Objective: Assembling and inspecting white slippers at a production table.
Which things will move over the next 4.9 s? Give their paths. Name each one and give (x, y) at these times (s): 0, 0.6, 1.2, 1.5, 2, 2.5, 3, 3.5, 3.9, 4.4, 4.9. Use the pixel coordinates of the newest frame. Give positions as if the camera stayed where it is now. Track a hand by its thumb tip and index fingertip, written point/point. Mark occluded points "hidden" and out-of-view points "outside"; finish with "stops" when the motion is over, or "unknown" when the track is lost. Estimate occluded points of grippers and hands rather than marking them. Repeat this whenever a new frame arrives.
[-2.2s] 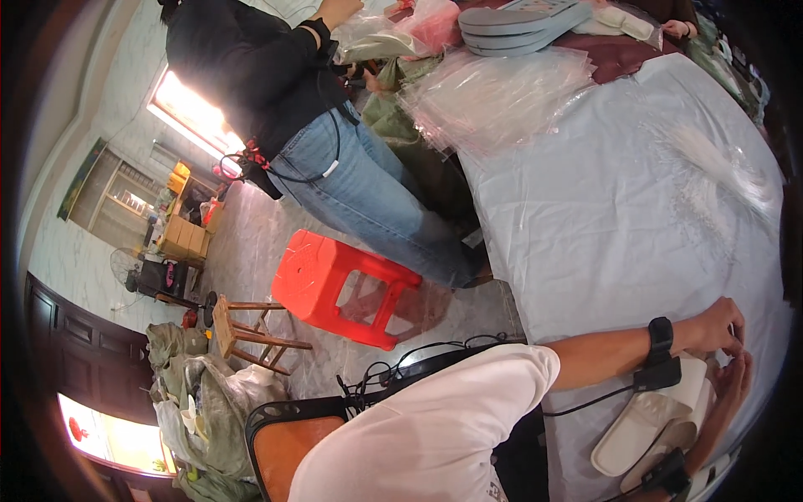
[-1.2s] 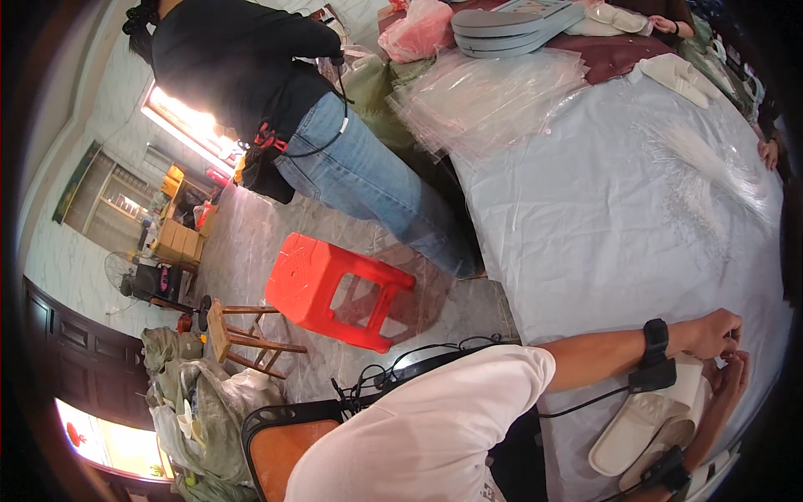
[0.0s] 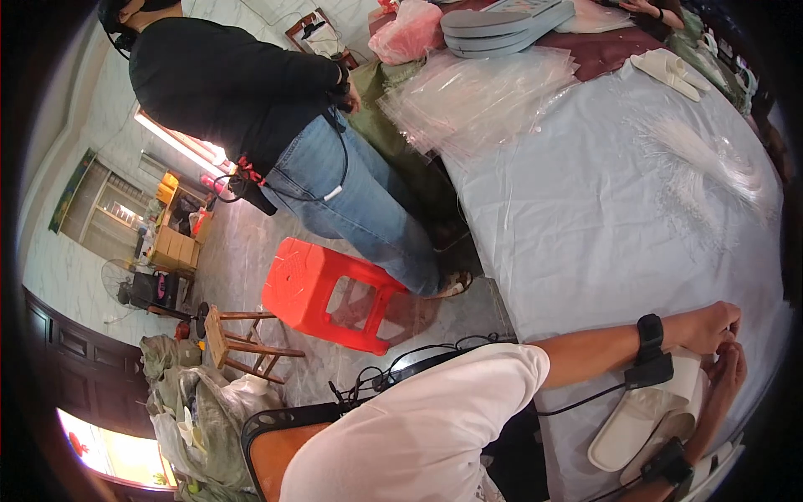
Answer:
white slipper: (636, 419) (636, 419) (636, 419) (634, 392) (644, 295) (603, 203) hidden hidden hidden hidden hidden
white slipper: (666, 438) (666, 438) (666, 438) (671, 431) (676, 324) (604, 214) (724, 312) stops
white slipper: hidden hidden (683, 498) (683, 498) (683, 498) (683, 498) (688, 491) hidden (683, 490) (687, 487) (763, 356)
left hand: (727, 343)/(726, 338) (730, 340)/(729, 335) (724, 360)/(723, 343) (685, 413)/(708, 363) (669, 273)/(695, 245) (625, 173)/(638, 163) unknown
right hand: (736, 346)/(725, 346) (737, 347)/(728, 347) (744, 373)/(747, 349) (752, 353)/(746, 324) (746, 358)/(741, 350) (740, 352)/(732, 350) (737, 339)/(733, 342) (736, 355)/(732, 353) (732, 345)/(729, 345) (733, 348)/(730, 348) (734, 353)/(728, 354)

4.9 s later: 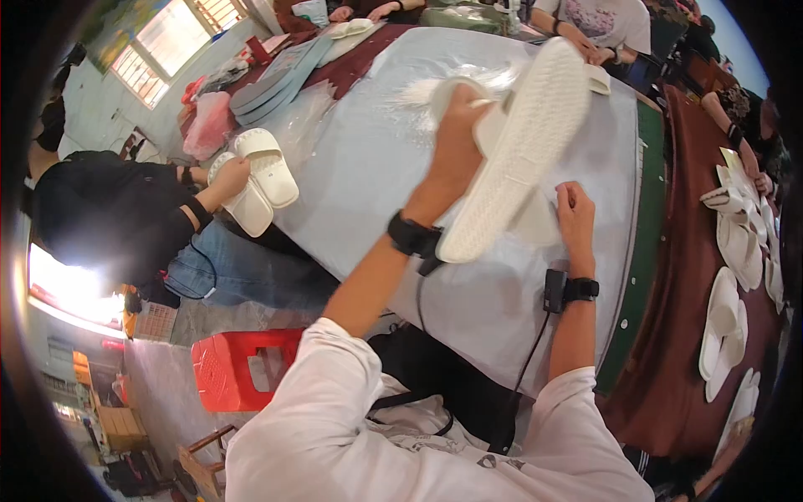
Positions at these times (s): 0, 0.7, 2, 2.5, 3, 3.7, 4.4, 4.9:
white slipper: (496, 157) (335, 137) (341, 167) stops
white slipper: (517, 148) (384, 172) (390, 168) stops
white slipper: hidden hidden (715, 324) (696, 301) (667, 281) (670, 266) (679, 226) (678, 220)
white slipper: hidden hidden (731, 360) (710, 361) (705, 345) (701, 341) (680, 275) (688, 273)
left hand: (520, 139)/(511, 122) (366, 150)/(357, 140) (733, 338)/(742, 339) (723, 330)/(730, 325) (700, 308)/(716, 290) (710, 320)/(710, 299) (691, 245)/(693, 238) (684, 243)/(697, 233)

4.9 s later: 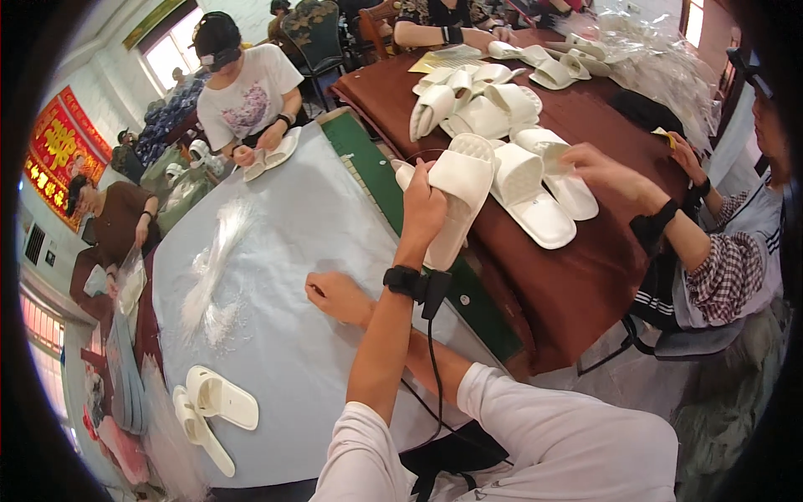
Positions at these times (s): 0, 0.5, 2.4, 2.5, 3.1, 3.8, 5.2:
white slipper: (408, 179) (317, 341) (302, 351) (301, 354) (316, 362) stops
white slipper: (458, 198) (306, 270) (356, 335) stops
left hand: (430, 187)/(432, 164) (293, 287)/(276, 252) (302, 331)/(298, 314) (304, 332)/(301, 317) (310, 312)/(309, 310) (310, 307)/(312, 305) (303, 296)/(306, 297)
right hand: (306, 290)/(310, 292) (315, 267)/(312, 268) (355, 330)/(318, 296) (354, 328)/(319, 295) (320, 279)/(319, 278) (323, 271)/(321, 265) (342, 235)/(338, 235)

